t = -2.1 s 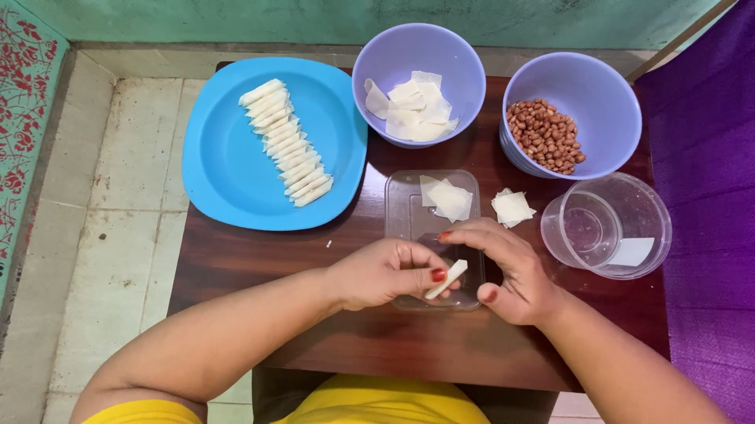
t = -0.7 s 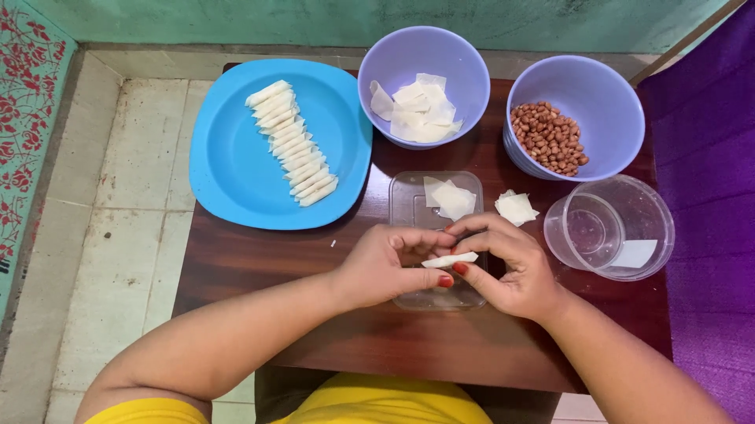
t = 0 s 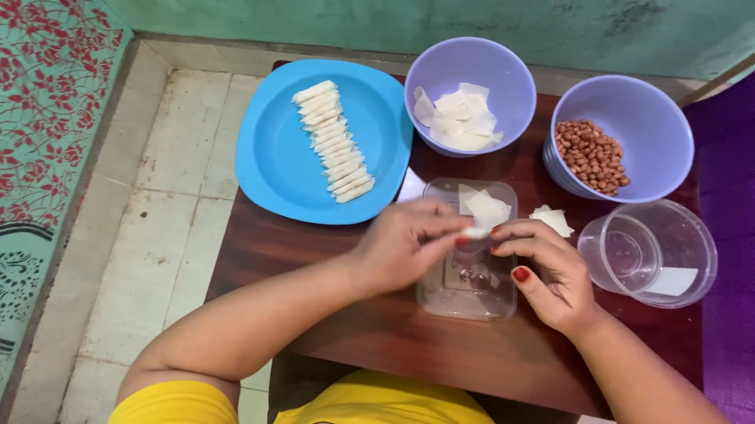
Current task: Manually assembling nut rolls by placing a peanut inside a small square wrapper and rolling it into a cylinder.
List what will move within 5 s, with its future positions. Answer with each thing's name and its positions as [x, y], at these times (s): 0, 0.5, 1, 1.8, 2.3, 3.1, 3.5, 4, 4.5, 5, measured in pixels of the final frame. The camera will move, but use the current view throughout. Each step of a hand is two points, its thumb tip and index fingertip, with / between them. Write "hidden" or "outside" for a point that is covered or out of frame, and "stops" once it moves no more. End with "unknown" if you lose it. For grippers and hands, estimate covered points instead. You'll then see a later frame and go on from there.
white rolled nut roll: [471, 233] [343, 141] hidden hidden hidden hidden hidden hidden hidden hidden
small white pastry wrapper: hidden hidden hidden hidden [488, 214] [498, 217] [473, 241] [456, 268] [453, 269] [465, 257]
left hand: [461, 239]/[473, 224] [340, 148]/[346, 144] [342, 166]/[346, 160] [346, 162]/[349, 161] [355, 162]/[358, 143] [330, 134]/[336, 133] [343, 169]/[347, 163] [342, 168]/[346, 162] [354, 160]/[355, 151] [460, 282]/[455, 272]
right hand: [513, 269]/[495, 254] [517, 267]/[497, 257] [519, 266]/[498, 257] [519, 261]/[499, 253] [506, 229]/[506, 217] [509, 223]/[509, 226] [490, 245]/[489, 247] [473, 272]/[474, 274] [483, 265]/[468, 262] [474, 262]/[481, 258]

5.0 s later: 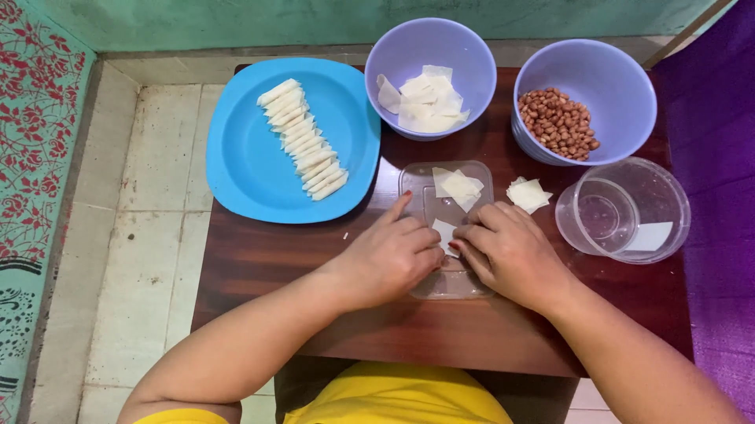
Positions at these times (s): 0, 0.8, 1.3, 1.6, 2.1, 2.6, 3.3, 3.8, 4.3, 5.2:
small white pastry wrapper: [446, 237] [445, 228] [444, 236] [440, 250] [439, 253] [434, 240] stops
left hand: [443, 262]/[437, 253] [442, 273]/[446, 236] [436, 281]/[443, 249] [433, 280]/[432, 266] [435, 278]/[430, 268] [440, 265]/[434, 261] [438, 261]/[434, 261] [439, 261]/[431, 263] [430, 267]/[428, 264] [432, 257]/[440, 255]
right hand: [456, 241]/[462, 236] [561, 209]/[554, 182] [576, 131]/[559, 122] [547, 132]/[529, 118] [537, 128]/[530, 122] [454, 251]/[451, 248] [451, 260]/[452, 261] [454, 271]/[450, 258] stops

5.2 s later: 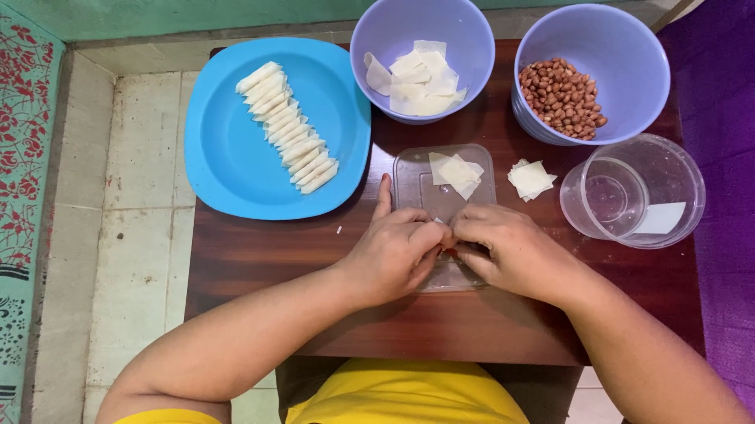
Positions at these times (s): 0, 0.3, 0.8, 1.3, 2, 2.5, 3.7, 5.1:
small white pastry wrapper: [440, 224] [440, 227] [440, 231] [443, 233] [451, 239] [453, 237] [443, 229] [456, 233]
left hand: [436, 245]/[445, 242] [438, 245]/[444, 242] [439, 252]/[431, 246] [439, 250]/[438, 243] [442, 246]/[439, 238] [440, 236]/[439, 234] [444, 230]/[443, 235] [436, 240]/[441, 229]
right hand: [463, 253]/[453, 248] [458, 253]/[461, 254] [453, 253]/[460, 250] [450, 253]/[458, 250] [468, 239]/[458, 240] [474, 232]/[468, 233] [461, 238]/[469, 237] [624, 171]/[634, 181]

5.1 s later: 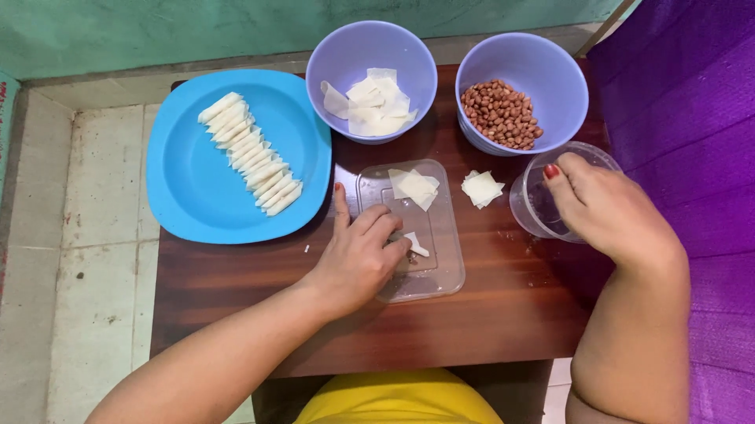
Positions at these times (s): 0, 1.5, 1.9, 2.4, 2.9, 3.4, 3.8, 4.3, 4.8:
left hand: [397, 254]/[401, 243] [395, 257]/[401, 241] [396, 257]/[399, 242] [398, 248]/[402, 245] [398, 245]/[399, 245] [400, 246]/[401, 244] [401, 242]/[401, 242] [404, 234]/[398, 238] [406, 236]/[401, 238]
right hand: [555, 178]/[566, 186] [461, 246]/[420, 226] [444, 254]/[410, 235] [460, 238]/[412, 209] [454, 246]/[403, 229] [452, 242]/[404, 215] [456, 222]/[422, 191] [421, 245]/[398, 198] [426, 240]/[400, 199]

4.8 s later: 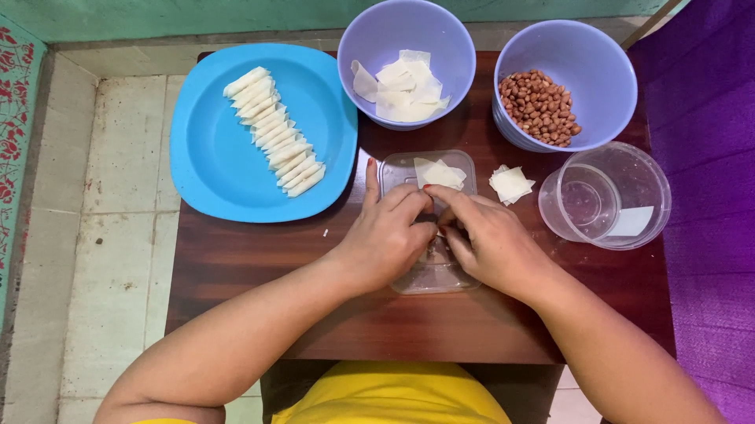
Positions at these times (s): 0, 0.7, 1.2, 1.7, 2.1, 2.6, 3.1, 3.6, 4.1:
small white pastry wrapper: [434, 226] [443, 226] [446, 213] [445, 200] [447, 210] [449, 219] [451, 203] [452, 215] [451, 219]
left hand: [431, 226]/[426, 227] [434, 224]/[430, 221] [436, 219]/[432, 215] [438, 206]/[445, 215] [440, 212]/[445, 223] [435, 223]/[441, 229] [446, 219]/[450, 203] [437, 231]/[448, 223] [433, 233]/[443, 235]
right hand: [452, 231]/[429, 187] [467, 209]/[454, 173] [484, 203]/[471, 160] [440, 223]/[439, 166] [448, 218]/[441, 182] [453, 213]/[443, 210] [449, 209]/[448, 206] [449, 224]/[440, 217] [450, 228]/[451, 220]

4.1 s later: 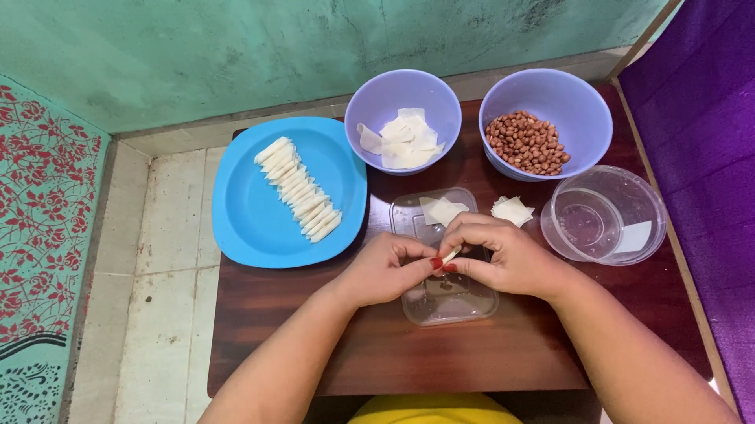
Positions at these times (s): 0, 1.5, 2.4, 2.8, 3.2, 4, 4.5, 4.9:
small white pastry wrapper: [447, 258] [447, 256] [344, 186] hidden hidden hidden hidden hidden
left hand: [432, 271]/[442, 273] [433, 255]/[439, 261] [330, 194]/[341, 182] [297, 198]/[303, 193] [289, 198]/[295, 196] [290, 204]/[300, 199] [298, 204]/[305, 200] [340, 152]/[340, 151]
right hand: [446, 266]/[445, 259] [444, 263]/[444, 256] [445, 253]/[440, 231] [442, 254]/[435, 243] [442, 254]/[435, 247] [444, 250]/[438, 246] [446, 249]/[440, 248] [446, 251]/[443, 251]

